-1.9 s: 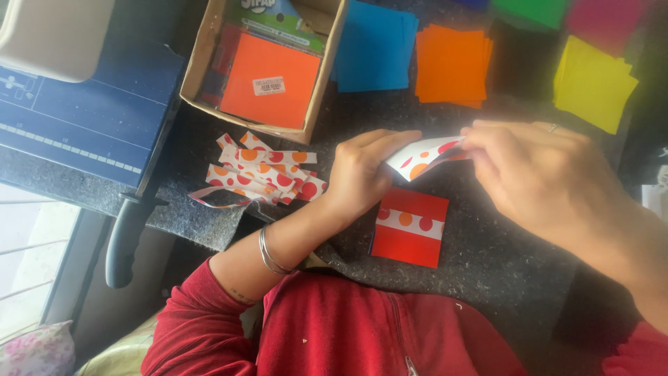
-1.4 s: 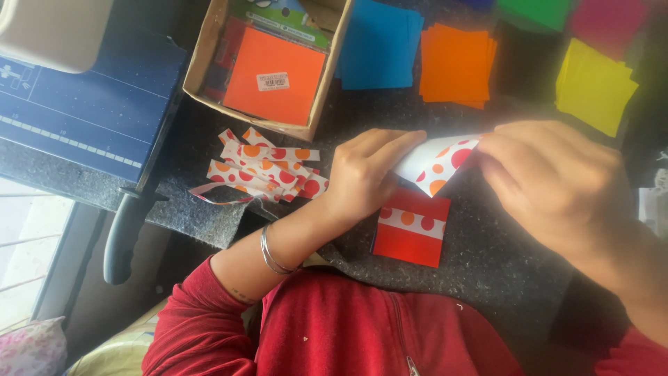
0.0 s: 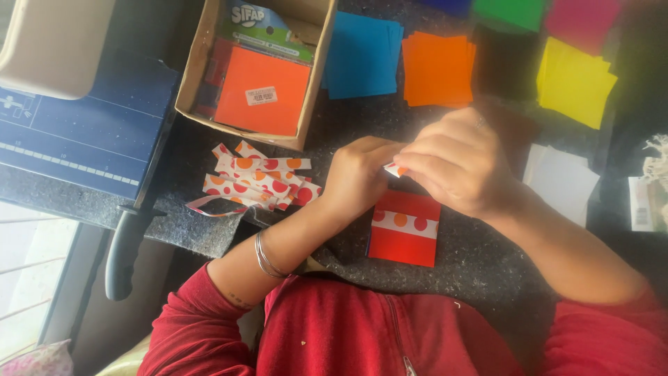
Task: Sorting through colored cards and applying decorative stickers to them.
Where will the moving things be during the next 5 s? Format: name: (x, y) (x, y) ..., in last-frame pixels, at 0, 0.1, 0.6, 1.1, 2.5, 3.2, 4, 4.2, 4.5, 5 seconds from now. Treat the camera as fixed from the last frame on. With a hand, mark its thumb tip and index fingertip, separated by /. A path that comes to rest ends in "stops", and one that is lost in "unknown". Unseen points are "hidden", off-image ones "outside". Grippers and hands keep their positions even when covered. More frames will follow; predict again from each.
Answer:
red card bundle with polka-dot band: (397, 168) (393, 168) (422, 154) (422, 151) (430, 171) (441, 164) (447, 171) (451, 169) (440, 149) (431, 156)
left hand: (393, 162)/(409, 148) (392, 160)/(409, 152) (414, 168)/(411, 128) (393, 147)/(397, 131) (399, 153)/(394, 145) (404, 152)/(395, 142) (441, 163)/(438, 162) (442, 157)/(439, 158) (432, 139)/(431, 147) (435, 140)/(432, 147)
right hand: (395, 163)/(399, 162) (391, 159)/(396, 161) (431, 146)/(432, 141) (421, 147)/(426, 143) (425, 158)/(426, 153) (444, 155)/(446, 150) (444, 176)/(445, 169) (449, 165)/(449, 167) (428, 150)/(429, 142) (429, 146)/(430, 147)

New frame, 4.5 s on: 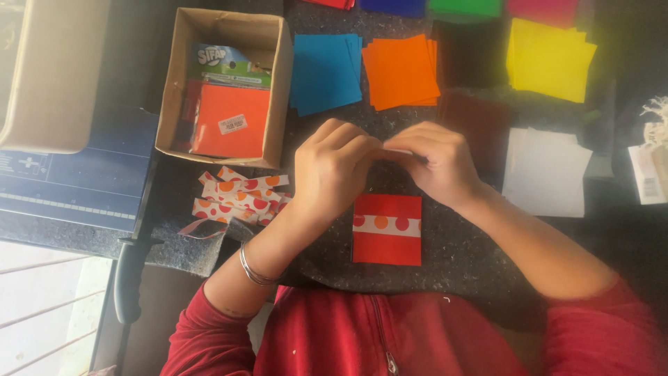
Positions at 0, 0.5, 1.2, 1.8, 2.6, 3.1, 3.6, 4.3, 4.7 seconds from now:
red card bundle with polka-dot band: (391, 151) (383, 159) (387, 180) (393, 190) (401, 176) (401, 164) (382, 147) (387, 154) (382, 158)
left hand: (378, 144)/(379, 151) (381, 145)/(379, 152) (386, 159)/(391, 152) (388, 167)/(389, 159) (396, 182)/(401, 164) (374, 154)/(384, 143) (361, 144)/(370, 135) (385, 171)/(380, 131) (380, 176)/(379, 137)
right hand: (383, 154)/(383, 146) (383, 150)/(384, 151) (398, 148)/(395, 144) (412, 148)/(411, 156) (416, 146)/(418, 152) (397, 164)/(403, 129) (400, 153)/(401, 130) (391, 161)/(395, 152) (394, 165)/(402, 154)

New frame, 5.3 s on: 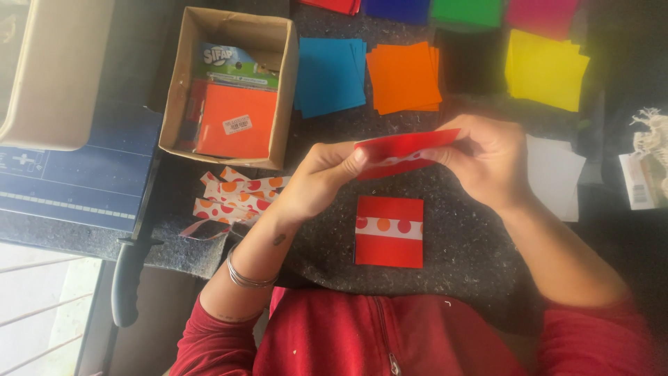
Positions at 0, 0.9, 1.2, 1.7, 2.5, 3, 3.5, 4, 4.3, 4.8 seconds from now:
red card bundle with polka-dot band: (402, 153) (409, 179) (408, 217) (394, 233) stops
red card: hidden hidden hidden hidden hidden outside outside outside (354, 3) (343, 83)
left hand: (371, 151)/(391, 164) (390, 165)/(390, 154) (380, 204)/(376, 206) (372, 233)/(352, 231) (361, 299)/(356, 297) (372, 231)/(369, 230) (372, 183)/(368, 177) (372, 182)/(369, 175) (353, 159)/(350, 149) (345, 143)/(298, 101)
right hand: (421, 147)/(426, 140) (415, 158)/(419, 137) (420, 208)/(420, 178) (409, 231)/(417, 195) (458, 320)/(463, 261) (459, 189)/(456, 178) outside outside outside (390, 87)/(389, 93)

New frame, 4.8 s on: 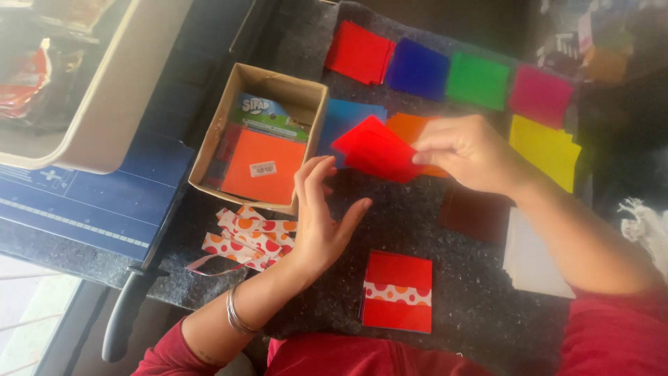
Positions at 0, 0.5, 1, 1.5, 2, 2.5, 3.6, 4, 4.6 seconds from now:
red card: (376, 151) (389, 201) (411, 219) (412, 229) (410, 244) (409, 248) (409, 248) (406, 247) (411, 240)
red card: (384, 146) (425, 164) (359, 51) stops
dark blue card: (417, 70) (417, 70) (417, 70) (417, 70) (427, 46) (417, 215) (402, 256) hidden hidden
green card: (478, 80) (478, 80) (478, 80) (478, 80) (478, 80) (478, 80) (493, 68) (474, 72) (485, 55)
left hand: (365, 200)/(328, 158) (368, 205)/(368, 200) (378, 231)/(370, 229) (373, 228)/(363, 181) (377, 227)/(377, 224) (380, 230)/(378, 225) (372, 229)/(377, 229) (370, 229)/(376, 227) (374, 223)/(380, 221)
right hand: (412, 156)/(410, 161) (451, 130)/(445, 130) (375, 46)/(389, 39) (434, 71)/(441, 44) (446, 43)/(458, 39) (462, 206)/(435, 168) (528, 46)/(533, 39) (494, 61)/(497, 53) (521, 53)/(526, 52)

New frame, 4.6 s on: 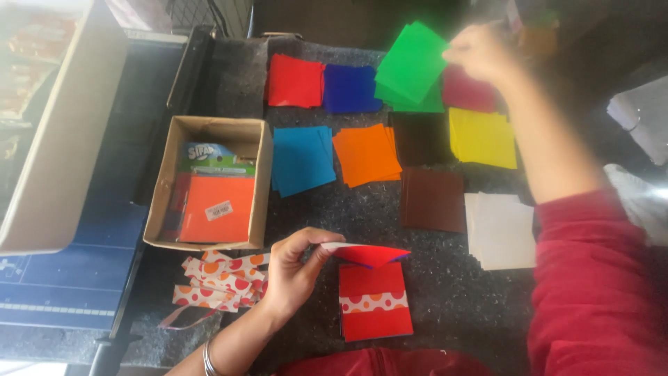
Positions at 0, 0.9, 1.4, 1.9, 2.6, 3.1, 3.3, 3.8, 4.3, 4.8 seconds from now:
red card: (367, 254) (367, 252) (376, 270) (370, 266) (367, 266) (359, 263) (371, 280) (343, 237) (354, 249) (341, 232)
green card: (412, 62) (383, 134) (369, 244) hidden hidden hidden hidden hidden hidden hidden
magenta card: (469, 90) (469, 90) (469, 90) (466, 83) (460, 84) (326, 246) (354, 260) hidden hidden hidden
light blue card: (303, 160) (303, 160) (303, 160) (303, 160) (303, 160) (303, 160) (303, 160) (303, 160) (310, 141) (316, 192)
light blue card: hidden hidden hidden hidden hidden hidden hidden hidden (297, 118) (302, 135)
left hand: (334, 244)/(339, 241) (333, 244)/(341, 243) (342, 259)/(339, 237) (333, 256)/(345, 251) (330, 257)/(343, 253) (333, 249)/(337, 246) (343, 261)/(344, 252) (317, 227)/(318, 221) (321, 235)/(328, 232) (310, 235)/(317, 229)
right hand: (444, 54)/(448, 52) (397, 168)/(428, 184) (474, 79)/(492, 64) (493, 81)/(498, 76) (472, 77)/(480, 70) (368, 252)/(360, 239) (350, 166)/(327, 160) (313, 154)/(315, 129) (328, 125)/(330, 111) (348, 201)/(354, 198)

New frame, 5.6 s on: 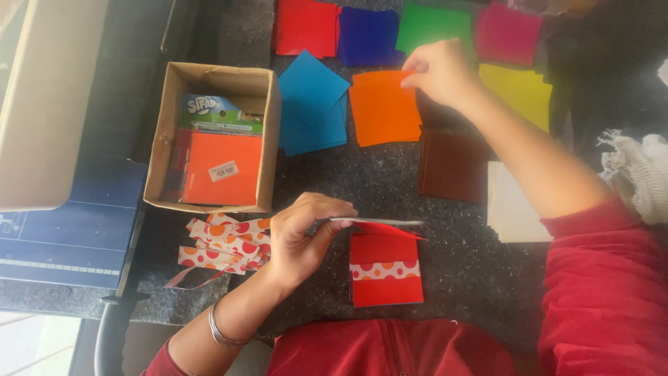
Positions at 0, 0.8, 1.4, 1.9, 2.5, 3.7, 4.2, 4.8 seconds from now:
red card: (381, 227) (371, 237) (370, 231) (379, 227) (373, 223) (375, 221) (383, 246) (380, 244)
orange card: (384, 107) (370, 215) (369, 210) hidden hidden hidden hidden hidden
black card: (444, 115) (444, 115) (444, 115) (475, 75) (384, 184) (367, 202) (376, 218) (368, 217)
left hand: (348, 219)/(349, 214) (342, 223)/(346, 223) (329, 221)/(342, 217) (339, 216)/(339, 212) (343, 219)/(342, 214) (337, 218)/(341, 212) (347, 237)/(356, 232) (345, 236)/(358, 231)
right hand: (402, 82)/(405, 73) (427, 178)/(413, 153) (462, 94)/(465, 59) (495, 69)/(508, 74) (421, 175)/(419, 180) (417, 188)/(420, 168) (413, 191)/(412, 183) (411, 193)/(408, 185)

